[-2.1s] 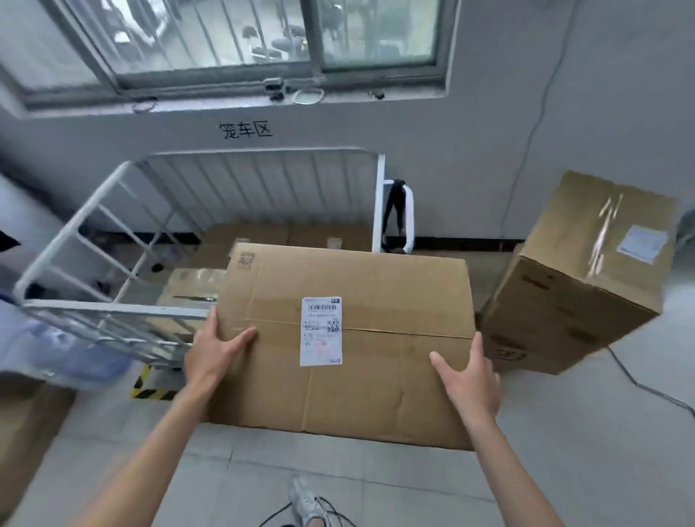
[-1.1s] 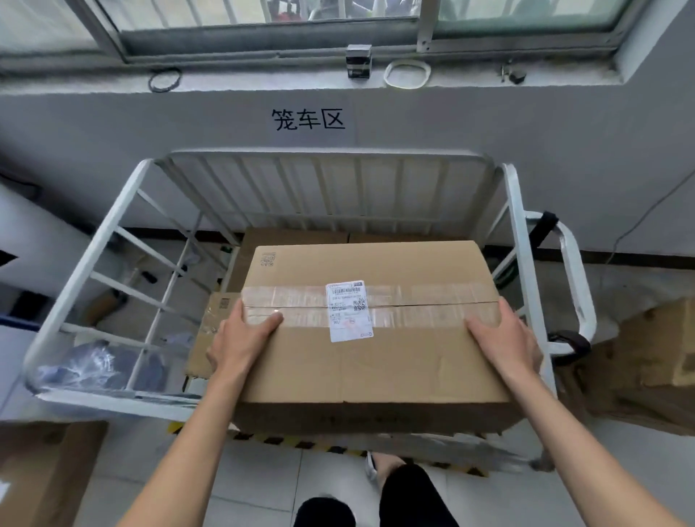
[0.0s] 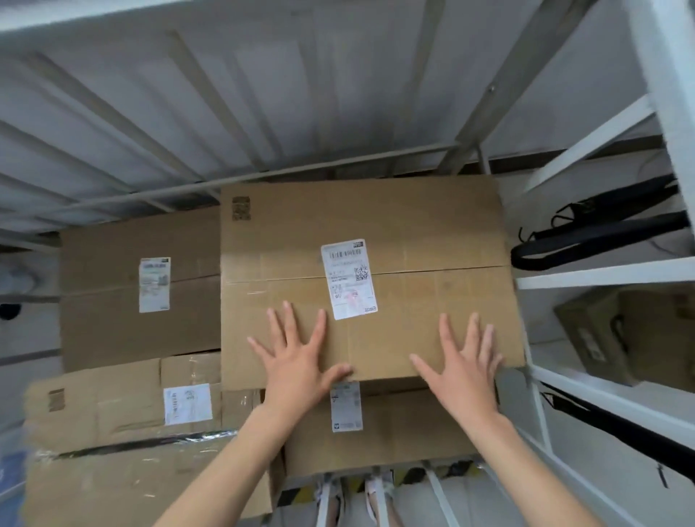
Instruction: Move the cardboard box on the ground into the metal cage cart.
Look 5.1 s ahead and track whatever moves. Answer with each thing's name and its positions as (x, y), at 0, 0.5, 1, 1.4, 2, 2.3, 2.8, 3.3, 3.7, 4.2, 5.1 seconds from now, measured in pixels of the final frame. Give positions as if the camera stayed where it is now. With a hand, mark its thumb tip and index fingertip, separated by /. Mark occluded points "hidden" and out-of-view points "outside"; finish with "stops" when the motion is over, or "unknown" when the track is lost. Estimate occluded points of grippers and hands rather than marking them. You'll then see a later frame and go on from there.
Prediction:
large cardboard box with corner QR code: (367, 280) (370, 243) (380, 252) stops
left hand: (352, 363)/(319, 308) (353, 321)/(321, 270) (391, 429)/(379, 359) outside unknown
right hand: (412, 355)/(447, 314) (417, 304)/(445, 260) (448, 430)/(474, 367) outside unknown

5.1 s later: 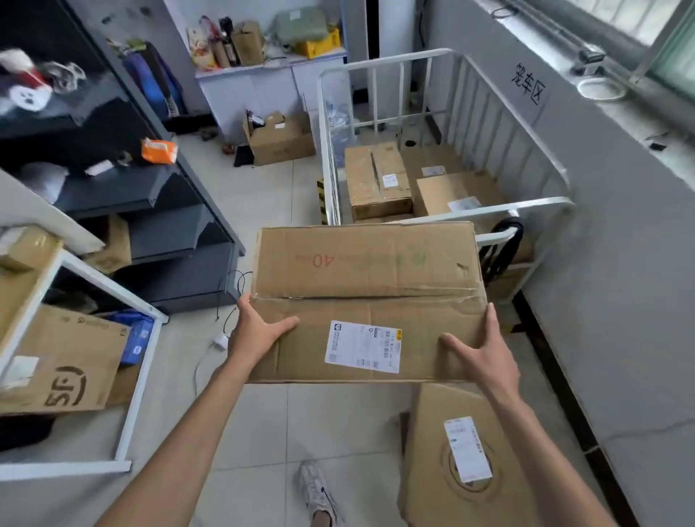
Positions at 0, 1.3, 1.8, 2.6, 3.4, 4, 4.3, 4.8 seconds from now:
taped cardboard box with red 40: (367, 302) (336, 168) (361, 147) (376, 157) (444, 189) (448, 185) (455, 186) (455, 186)
left hand: (299, 319)/(250, 293) (270, 99)/(261, 85) (309, 62)/(311, 53) (370, 67)/(375, 64) (414, 130)/(428, 122) (417, 129)/(430, 126) (417, 118)/(434, 117) (331, 129)/(356, 133)
right hand: (440, 334)/(490, 302) (338, 127)/(372, 121) (344, 97)/(371, 96) (385, 104)/(402, 117) (418, 154)/(433, 157) (422, 143)/(437, 148) (415, 127)/(432, 133) (312, 142)/(314, 159)

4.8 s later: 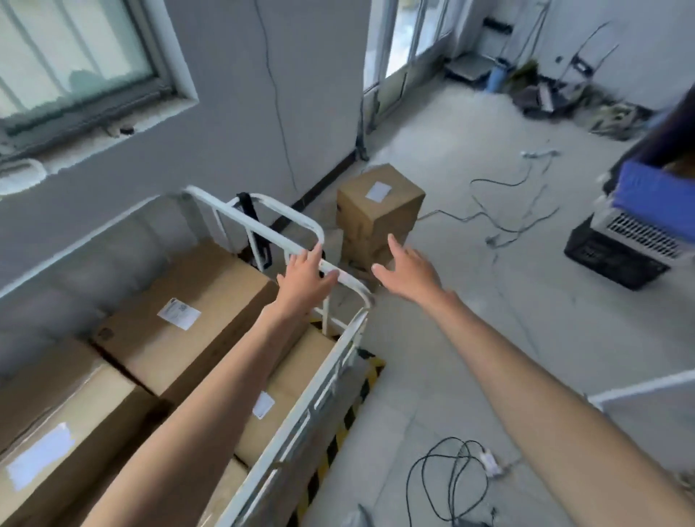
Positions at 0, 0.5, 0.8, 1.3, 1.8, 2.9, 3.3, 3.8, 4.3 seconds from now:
square cardboard box with round logo: (380, 204) (380, 204) (380, 204) (380, 204) (380, 197) (364, 193) (337, 159) (349, 148) (359, 265)
left hand: (336, 269)/(319, 241) (450, 209)/(429, 188) (463, 182)/(442, 172) (448, 159)/(433, 157) (397, 187)/(381, 187) (368, 170)/(353, 184) (367, 133)/(353, 150) (388, 142)/(362, 152) (399, 278)/(379, 313)
right hand: (376, 263)/(393, 233) (487, 212)/(502, 190) (487, 193)/(497, 176) (467, 158)/(469, 149) (424, 173)/(422, 166) (394, 156)/(388, 146) (376, 105)/(357, 91) (409, 100)/(393, 75) (403, 197)/(371, 176)

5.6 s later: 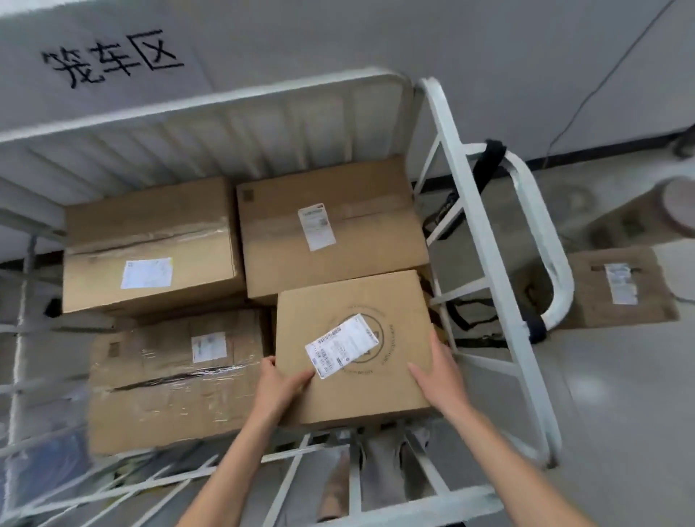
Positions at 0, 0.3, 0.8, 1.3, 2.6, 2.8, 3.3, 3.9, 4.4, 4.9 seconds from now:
square cardboard box with round logo: (353, 348) (367, 340) (385, 327) (385, 316) stops
small cardboard box with black Chinese print: (617, 286) (617, 286) (617, 286) (617, 286) (617, 286) (617, 286) (628, 280) (604, 289) outside outside
left hand: (314, 373)/(282, 364) (341, 362)/(309, 355) (359, 352)/(330, 340) (457, 359)/(429, 329) outside outside (636, 291)/(610, 283) (596, 285)/(572, 287) outside outside
right hand: (408, 363)/(431, 321) (416, 355)/(430, 319) (430, 349)/(437, 316) (465, 373)/(469, 325) outside outside outside (656, 289)/(655, 279) outside outside

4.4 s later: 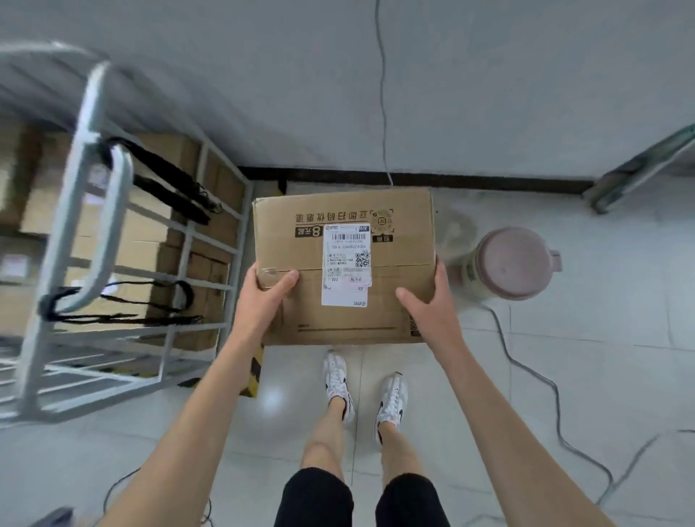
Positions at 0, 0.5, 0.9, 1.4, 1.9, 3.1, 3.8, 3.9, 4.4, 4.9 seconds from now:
small cardboard box with black Chinese print: (345, 266) outside outside outside outside outside outside stops
left hand: (297, 272)/(271, 261) outside outside outside outside outside outside outside outside (179, 413)/(204, 369)
right hand: (397, 290)/(431, 255) outside/(35, 312) outside outside outside outside outside outside outside (159, 456)/(220, 450)

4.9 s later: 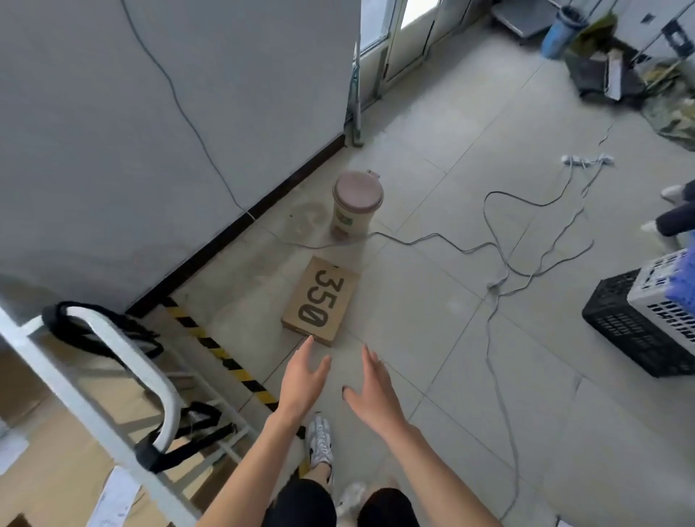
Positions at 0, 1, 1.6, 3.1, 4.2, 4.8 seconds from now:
brown shoebox marked 350: (320, 300) (326, 289) (324, 285) outside outside outside
left hand: (328, 354)/(309, 334) (321, 275)/(307, 267) (306, 257)/(299, 269) unknown
right hand: (345, 384)/(366, 341) (347, 283)/(358, 273) (346, 255)/(354, 262) outside outside outside

